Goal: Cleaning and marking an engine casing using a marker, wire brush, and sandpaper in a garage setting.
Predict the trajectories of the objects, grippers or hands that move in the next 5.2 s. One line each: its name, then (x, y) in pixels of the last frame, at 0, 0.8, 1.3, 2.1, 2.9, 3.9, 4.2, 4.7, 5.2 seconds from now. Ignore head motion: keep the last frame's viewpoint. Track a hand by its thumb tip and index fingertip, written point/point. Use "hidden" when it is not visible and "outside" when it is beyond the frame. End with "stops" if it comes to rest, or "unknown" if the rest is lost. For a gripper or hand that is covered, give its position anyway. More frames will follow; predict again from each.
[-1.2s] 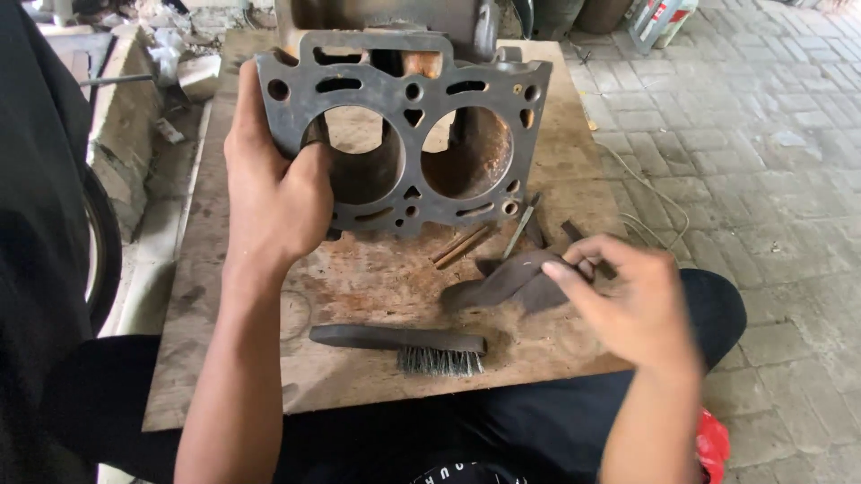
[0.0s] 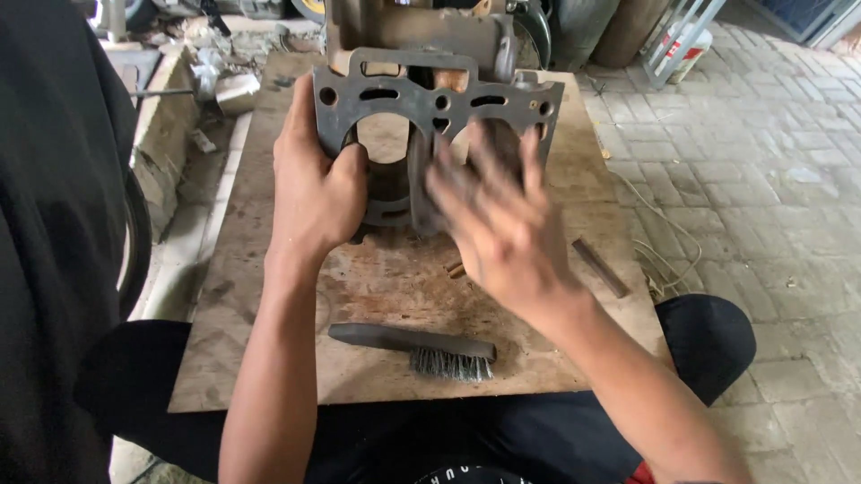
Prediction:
two-cylinder metal engine block: (428, 121) (429, 124) (436, 129) (438, 136) (436, 129) (436, 118) (434, 120) (431, 116) (425, 113)
dirty dark grey rag: (464, 168) (518, 132) (522, 166) hidden (497, 209) (642, 301) (649, 321) (588, 347) (602, 344)
left hand: (340, 156)/(335, 76) (347, 164)/(348, 104) (346, 168)/(347, 93) (348, 174)/(340, 83) (354, 188)/(336, 92) (363, 202)/(344, 131) (366, 205)/(346, 141) (361, 189)/(345, 113) (369, 118)/(348, 86)
right hand: (436, 201)/(424, 164) (512, 168)/(468, 157) (516, 190)/(506, 166) (442, 278)/(473, 255) (517, 278)/(512, 275) (707, 295)/(712, 284) (672, 337)/(704, 280) (592, 313)/(600, 291) (659, 310)/(622, 291)

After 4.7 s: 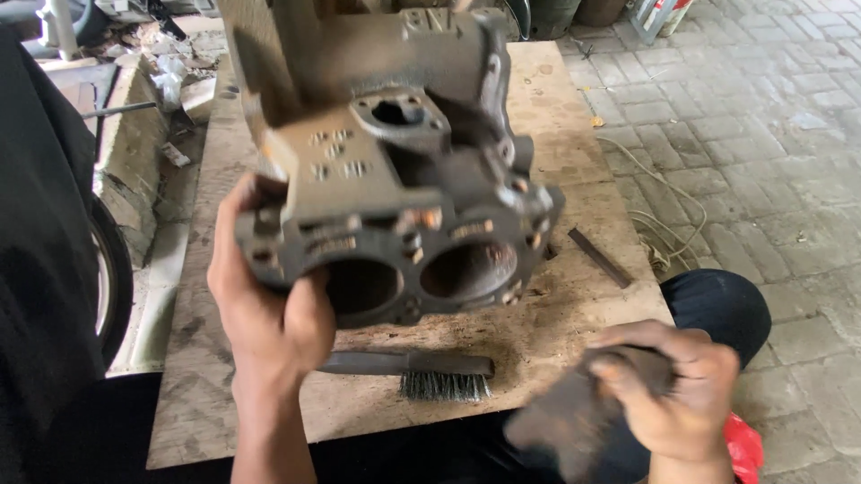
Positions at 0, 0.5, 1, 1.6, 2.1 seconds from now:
two-cylinder metal engine block: (390, 168) (380, 168) (395, 165) (397, 151) (400, 162)
dirty dark grey rag: (592, 407) (607, 405) (618, 352) (583, 258) hidden
left hand: (312, 264)/(282, 177) (311, 184)/(281, 146) (330, 181)/(303, 139) (304, 157)/(296, 72) (297, 198)/(286, 103)
right hand: (595, 366)/(602, 341) (672, 370)/(628, 340) (673, 372)/(648, 308) (564, 261)/(586, 226) (488, 188)/(487, 105)

